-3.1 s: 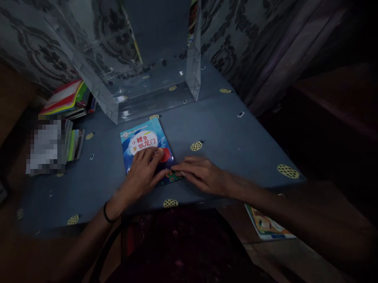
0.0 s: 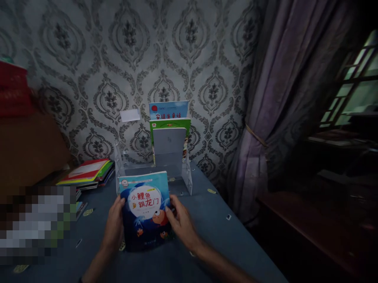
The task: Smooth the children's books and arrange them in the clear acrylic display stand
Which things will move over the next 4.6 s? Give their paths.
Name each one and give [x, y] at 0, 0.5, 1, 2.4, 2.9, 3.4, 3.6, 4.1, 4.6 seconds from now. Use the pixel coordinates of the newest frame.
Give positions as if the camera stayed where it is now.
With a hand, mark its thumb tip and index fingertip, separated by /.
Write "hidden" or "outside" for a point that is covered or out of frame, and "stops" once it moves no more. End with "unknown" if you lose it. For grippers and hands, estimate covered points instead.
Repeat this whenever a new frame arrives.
blue children's book with red carp cover: [146, 211] [148, 179] [165, 124] [173, 133] [172, 133] [170, 134] [170, 138] [170, 141] [171, 142]
left hand: [125, 195]/[129, 189] [126, 171]/[133, 165] unknown
right hand: [164, 206]/[163, 201] [168, 180]/[166, 174] [184, 129]/[183, 124] [186, 134]/[185, 128] [186, 137]/[184, 132] [184, 138]/[183, 133] [186, 143]/[185, 140] [186, 143]/[184, 134] [186, 143]/[183, 134]

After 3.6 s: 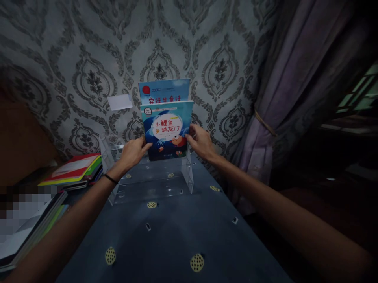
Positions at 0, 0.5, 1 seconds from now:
left hand: [150, 144]/[145, 148] [151, 141]/[144, 140] [150, 139]/[145, 140]

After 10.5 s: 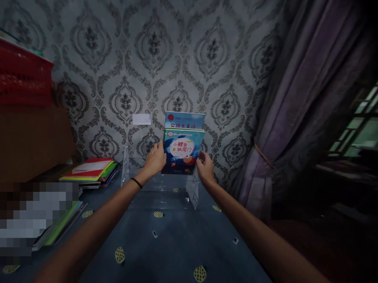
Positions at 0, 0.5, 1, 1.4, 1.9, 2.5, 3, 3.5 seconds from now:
thin white booklet with grey lines: [34, 215] [34, 215] [34, 215] [34, 215] [34, 212] [32, 219] [94, 270] outside
left hand: [164, 154]/[163, 143] [164, 149]/[165, 135] [158, 173]/[160, 158] [74, 204]/[78, 193] [55, 214]/[52, 208] [50, 229]/[48, 220] outside/[90, 279] outside/[130, 274]

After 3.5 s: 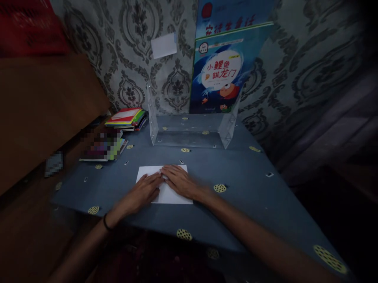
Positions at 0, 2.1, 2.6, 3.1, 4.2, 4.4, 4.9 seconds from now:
thin white booklet with grey lines: [164, 184] hidden [153, 168] [158, 178] [163, 178] stops
right hand: [167, 179]/[159, 171] [172, 178]/[168, 179] [194, 147]/[178, 164] [188, 152]/[183, 152] [175, 174]/[170, 170] [174, 174]/[171, 172] [171, 186]/[164, 176]

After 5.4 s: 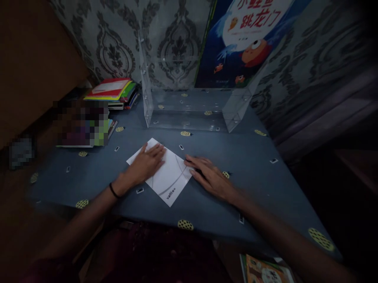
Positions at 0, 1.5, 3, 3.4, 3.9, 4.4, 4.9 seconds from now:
thin white booklet with grey lines: [161, 171] [163, 174] [160, 170] [165, 166] [164, 139] [169, 125] [245, 10]
left hand: [164, 162]/[167, 152] [143, 169]/[143, 157] unknown
right hand: [191, 171]/[182, 156] [165, 168]/[158, 167] [163, 160]/[159, 151] [170, 148]/[168, 138] [184, 140]/[177, 138] [197, 128]/[192, 134] [286, 33]/[273, 44]

